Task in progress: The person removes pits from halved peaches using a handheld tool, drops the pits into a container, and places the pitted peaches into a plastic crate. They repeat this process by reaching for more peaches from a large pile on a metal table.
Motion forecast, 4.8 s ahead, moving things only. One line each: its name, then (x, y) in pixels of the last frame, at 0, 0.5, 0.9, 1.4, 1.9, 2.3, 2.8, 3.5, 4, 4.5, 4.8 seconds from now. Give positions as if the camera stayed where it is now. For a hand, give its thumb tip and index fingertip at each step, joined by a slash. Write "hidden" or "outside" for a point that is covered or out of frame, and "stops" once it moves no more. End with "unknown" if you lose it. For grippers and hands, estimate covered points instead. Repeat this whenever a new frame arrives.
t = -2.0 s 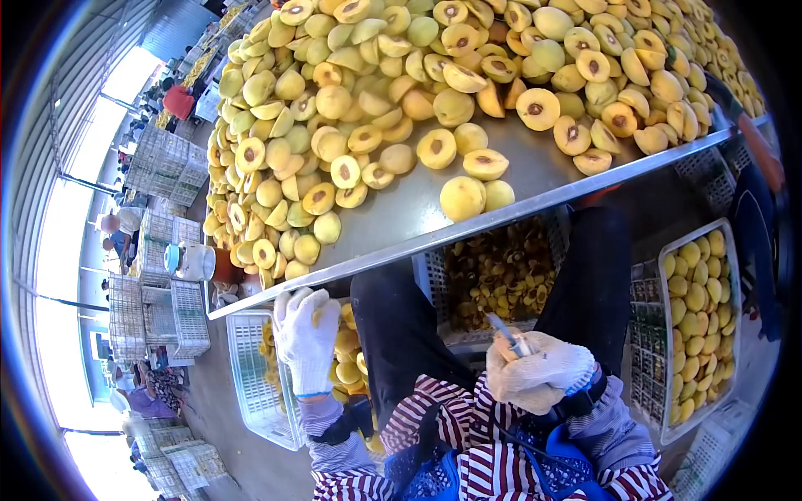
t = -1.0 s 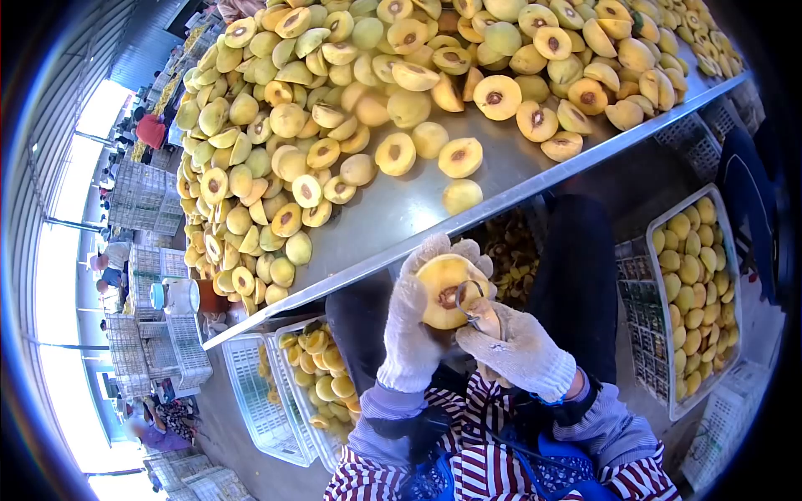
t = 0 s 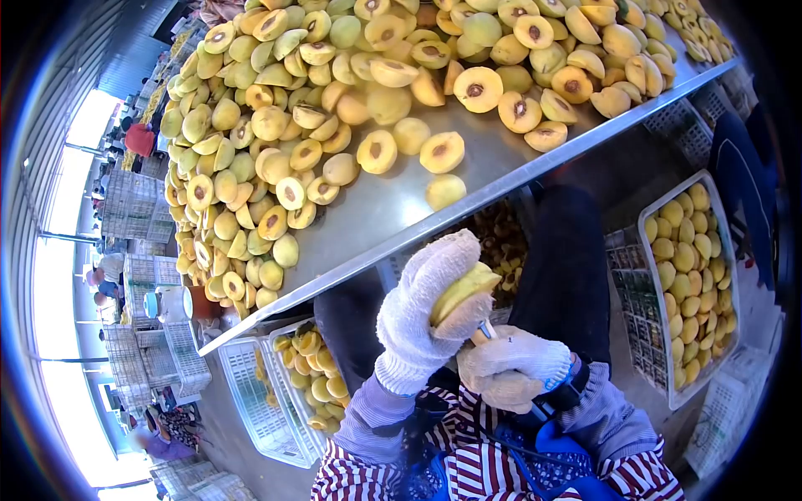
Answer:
pitting tool with metal loop: (485, 333) (490, 349) (482, 308) (430, 317) (416, 323) (404, 324) (379, 342) (369, 347) (384, 341) (377, 340) (374, 342)
large yellow peach half: (464, 296) (474, 302) (350, 328) (308, 433) hidden hidden hidden hidden hidden hidden hidden
left hand: (492, 304)/(458, 240) (428, 256)/(488, 247) (309, 297)/(372, 258) (327, 426)/(314, 421) (324, 333)/(304, 319) (333, 403)/(332, 398) (361, 419)/(331, 410) (341, 436)/(325, 436) (332, 339)/(319, 328) (326, 446)/(321, 452) (341, 420)/(319, 426)
right hand: (472, 358)/(475, 380) (474, 372)/(494, 388) (480, 343)/(491, 361) (434, 336)/(445, 357) (417, 338)/(428, 359) (408, 338)/(420, 360) (386, 356)/(400, 373) (375, 359)/(390, 377) (389, 354)/(402, 373) (383, 354)/(397, 370) (379, 352)/(392, 371)

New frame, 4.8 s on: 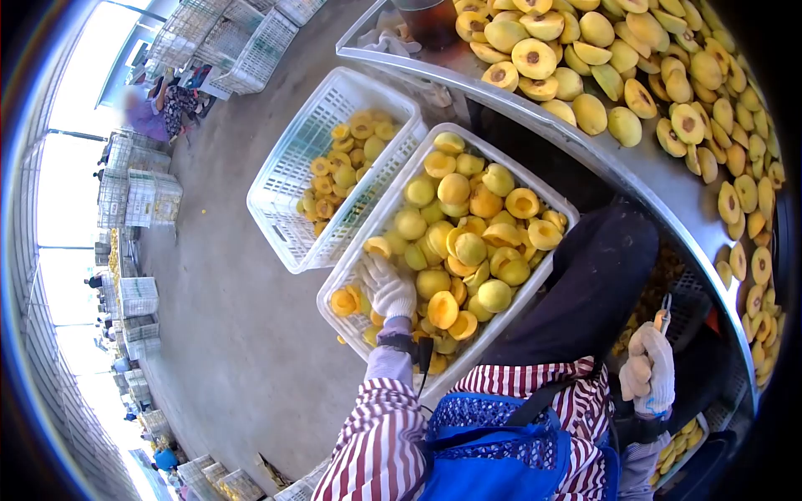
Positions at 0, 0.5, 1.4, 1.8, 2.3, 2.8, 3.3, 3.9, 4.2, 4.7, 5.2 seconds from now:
pitting tool with metal loop: (663, 318) (670, 322) (665, 326) (675, 335) (667, 325) (661, 323) (658, 320) (666, 319) (667, 322) (675, 321) (673, 311)
left hand: (402, 271)/(372, 253) (463, 355)/(458, 334) (428, 297)/(401, 271) (474, 263)/(485, 239) (386, 324)/(385, 306) (389, 318)/(353, 302) (362, 288)/(343, 279) (501, 315)/(496, 297) (508, 282)/(504, 262) (548, 231)/(545, 215) (471, 174)/(451, 150)
right hand: (654, 327)/(645, 352) (661, 332)/(648, 357) (655, 336)/(646, 362) (665, 345)/(651, 368) (656, 335)/(646, 358) (650, 334)/(638, 358) (649, 331)/(639, 355) (655, 330)/(643, 352) (654, 332)/(644, 353) (664, 329)/(653, 351) (663, 323)/(652, 342)

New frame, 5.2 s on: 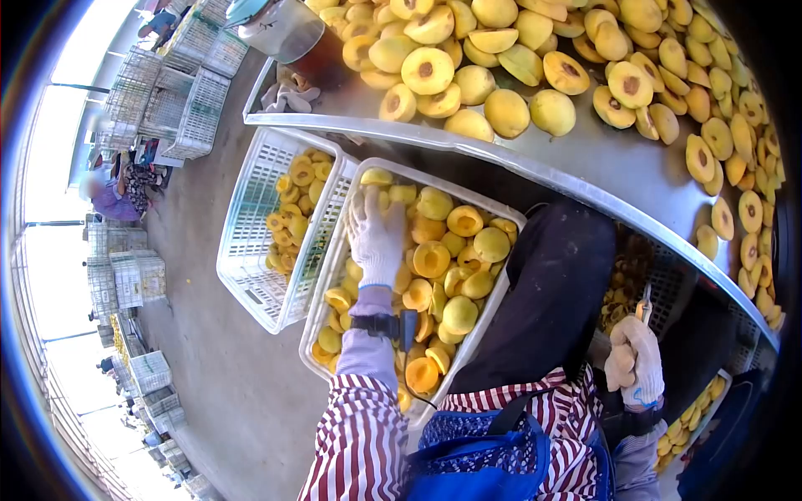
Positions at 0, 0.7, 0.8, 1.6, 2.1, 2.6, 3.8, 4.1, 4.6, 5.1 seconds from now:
pitting tool with metal loop: (644, 308) (630, 305) (631, 308) (625, 321) (626, 326) (656, 327) (704, 338) (699, 343) (687, 345) (706, 365)
yellow peach half: (699, 159) (699, 159) (699, 159) (699, 159) (699, 159) (699, 159) (677, 164) (727, 267) (723, 343) (739, 349)
left hand: (400, 209)/(373, 190) (460, 298)/(442, 271) (439, 310)/(421, 284) (371, 361)/(353, 350) (344, 314)/(318, 306) (377, 271)/(335, 254) (679, 183)/(676, 142) (744, 223)/(726, 230) (746, 308)/(717, 305) (741, 341)/(740, 305)
right hand: (635, 323)/(624, 346) (622, 318)/(611, 346) (623, 319)/(613, 346) (615, 333)/(607, 354) (614, 339)/(605, 362) (635, 344)/(628, 355) (702, 352)/(688, 344) (697, 362)/(683, 347) (684, 363)/(680, 342) (701, 380)/(685, 382)

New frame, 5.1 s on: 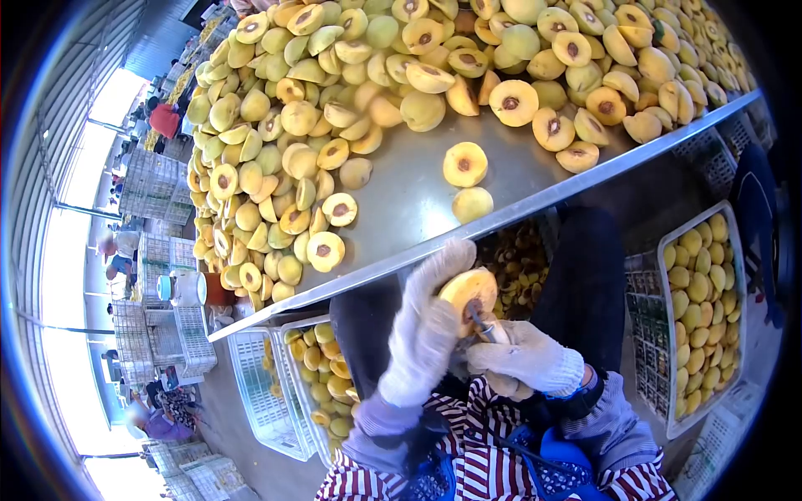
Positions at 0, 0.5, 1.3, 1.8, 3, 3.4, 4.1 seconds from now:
pitting tool with metal loop: (490, 329) (485, 359) (468, 378) (460, 383) (514, 281) (468, 324) (451, 346)
yellow peach half: (467, 301) (469, 325) (445, 345) (360, 324) hidden hidden hidden
yellow peach half: (326, 250) (326, 250) (326, 250) (326, 250) (454, 323) (401, 321) (432, 326)
left hand: (445, 298)/(453, 252) (490, 313)/(490, 285) (474, 341)/(474, 306) (313, 308)/(355, 275) (442, 337)/(430, 276) (380, 310)/(397, 281) (389, 317)/(415, 282)
right hand: (464, 356)/(471, 363) (470, 383)/(476, 401) (460, 397)/(468, 416) (459, 415)/(490, 427) (498, 300)/(488, 284) (446, 350)/(451, 337) (428, 370)/(439, 366)

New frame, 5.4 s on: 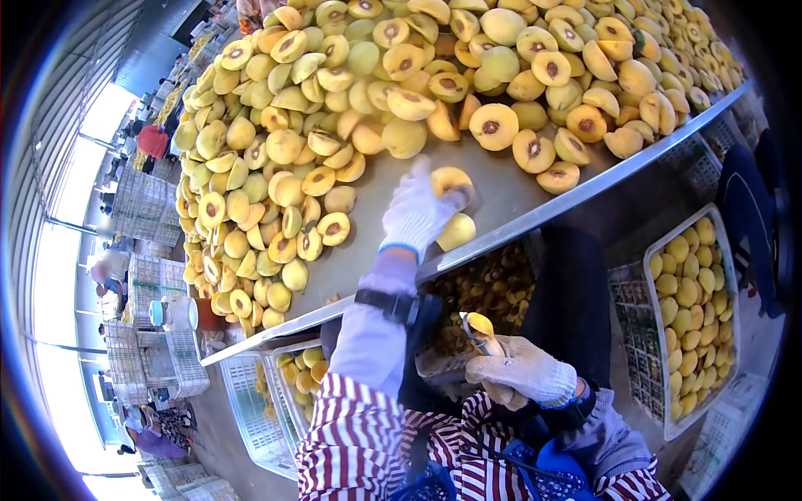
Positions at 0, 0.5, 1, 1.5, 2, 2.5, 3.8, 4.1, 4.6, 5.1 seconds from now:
pitting tool with metal loop: (484, 341) (470, 348) (459, 354) (466, 387) (460, 393) (484, 344) (489, 368) (484, 376) (456, 372) (467, 343)
yellow peach half: (451, 185) (415, 308) (440, 338) (459, 347) hidden hidden hidden hidden hidden hidden
pale yellow-green peach half: (456, 232) (456, 232) (456, 232) (456, 232) (456, 232) (432, 221) (486, 329) (483, 340) hidden hidden
small yellow peach half: (332, 229) (332, 229) (332, 229) (332, 229) (332, 229) (332, 229) (332, 229) (332, 229) (332, 229) (376, 252)
left hand: (461, 188)/(426, 164) (434, 310)/(413, 268) (404, 327)/(423, 298) (443, 350)/(453, 322) (317, 336)/(307, 319) (444, 240)/(435, 200) (482, 325)/(493, 305) (452, 293)/(499, 290) (313, 317)/(303, 304) (386, 261)/(370, 238)
right hand: (469, 369)/(475, 372) (459, 366)/(468, 352) (443, 379)/(452, 363) (454, 415)/(468, 427) (452, 427)/(466, 435) (472, 380)/(482, 385) (475, 396)/(482, 414) (479, 413)/(478, 423) (448, 403)/(461, 407) (448, 374)/(455, 374)

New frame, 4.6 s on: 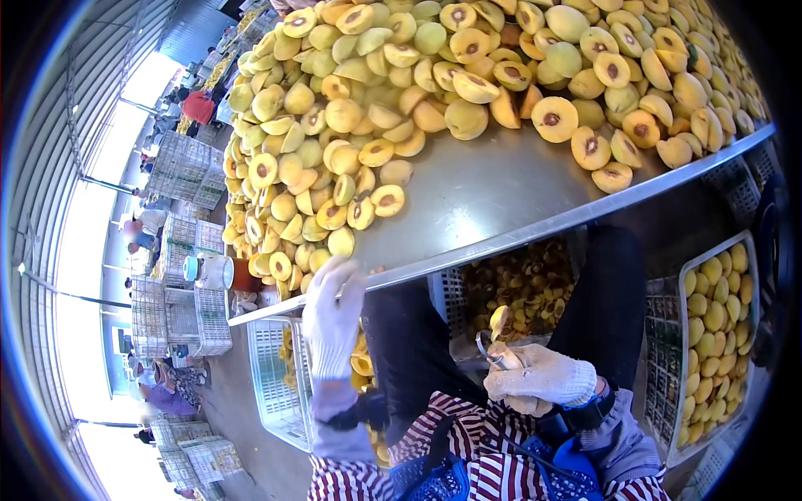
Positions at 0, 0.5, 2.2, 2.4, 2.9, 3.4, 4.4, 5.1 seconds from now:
pitting tool with metal loop: (497, 353) (512, 326) (521, 360) (502, 357) (519, 308) (532, 307) (509, 338) (525, 338)
small yellow peach half: (387, 200) (431, 226) hidden hidden hidden hidden hidden hidden
yellow peach half: (361, 213) (361, 213) (361, 213) (361, 213) (436, 264) (504, 315) (509, 309) (527, 315)
left hand: (359, 283)/(351, 269) (442, 235)/(427, 211) (348, 301)/(342, 296) (347, 227)/(337, 218) (443, 256)/(443, 235) (517, 308)/(506, 281) (486, 283)/(507, 270) (534, 289)/(532, 279)
right hand: (486, 384)/(496, 390) (491, 354)/(496, 356) (502, 389)/(510, 405) (489, 395)/(495, 400) (493, 336)/(497, 330) (511, 325)/(521, 307) (489, 353)/(490, 355) (511, 361)/(516, 386)

